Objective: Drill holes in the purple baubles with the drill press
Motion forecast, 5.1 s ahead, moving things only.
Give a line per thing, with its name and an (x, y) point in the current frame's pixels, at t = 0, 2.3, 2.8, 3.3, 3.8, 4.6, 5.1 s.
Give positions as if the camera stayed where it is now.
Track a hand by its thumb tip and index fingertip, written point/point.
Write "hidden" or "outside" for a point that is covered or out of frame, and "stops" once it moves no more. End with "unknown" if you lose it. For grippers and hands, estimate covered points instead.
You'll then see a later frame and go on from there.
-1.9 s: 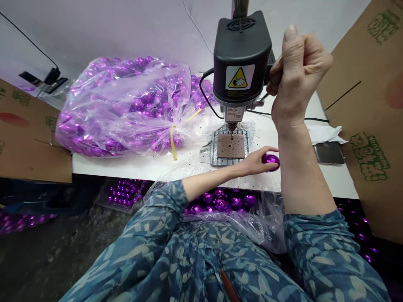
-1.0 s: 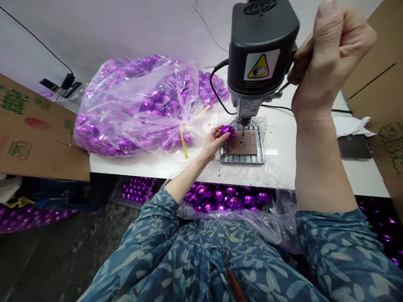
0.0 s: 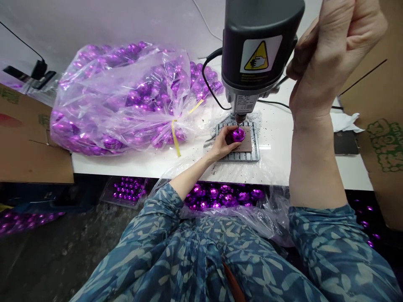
shiny purple bauble: (238, 135) (249, 200) hidden hidden hidden hidden hidden
shiny purple bauble: hidden hidden hidden (209, 99) (211, 134) (231, 129) (234, 132)
left hand: (244, 143)/(237, 130) (244, 203)/(250, 204) (199, 106)/(198, 97) (207, 97)/(211, 92) (207, 127)/(212, 126) (234, 133)/(228, 124) (239, 140)/(232, 127)

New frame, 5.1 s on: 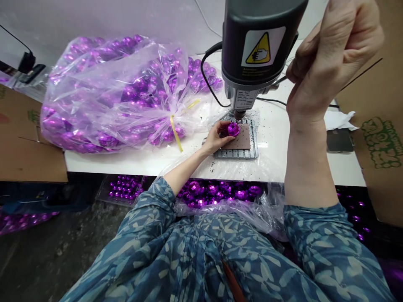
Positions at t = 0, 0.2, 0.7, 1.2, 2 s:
drill press lever with red knob: (283, 79) (283, 79) (283, 79) (281, 83) (278, 93)
right hand: outside/(322, 48) outside/(322, 48) (356, 5)/(320, 51) (346, 19)/(306, 71) (303, 98)/(287, 117)

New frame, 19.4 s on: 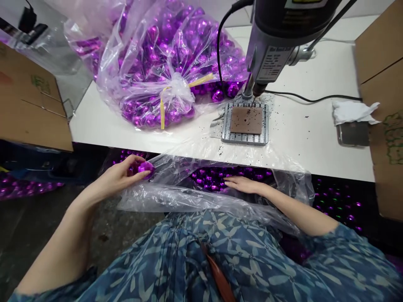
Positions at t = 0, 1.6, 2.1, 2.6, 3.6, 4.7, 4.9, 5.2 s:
shiny purple bauble: (146, 169) (237, 126) (236, 122) (227, 117) (246, 115) stops
drill press lever with red knob: (331, 25) (331, 25) (331, 25) (331, 25) (339, 19) (328, 37) (322, 47) (316, 56)
open clear plastic bag of baubles: (217, 189) (234, 184) (242, 185) stops
left hand: (151, 169)/(147, 164) (237, 124)/(233, 115) (236, 117)/(233, 116) (230, 110)/(227, 107) (250, 121)/(247, 105) (254, 122)/(249, 111) stops
right hand: (225, 187)/(226, 179) (226, 215)/(224, 205) (250, 204)/(237, 191) outside outside outside unknown

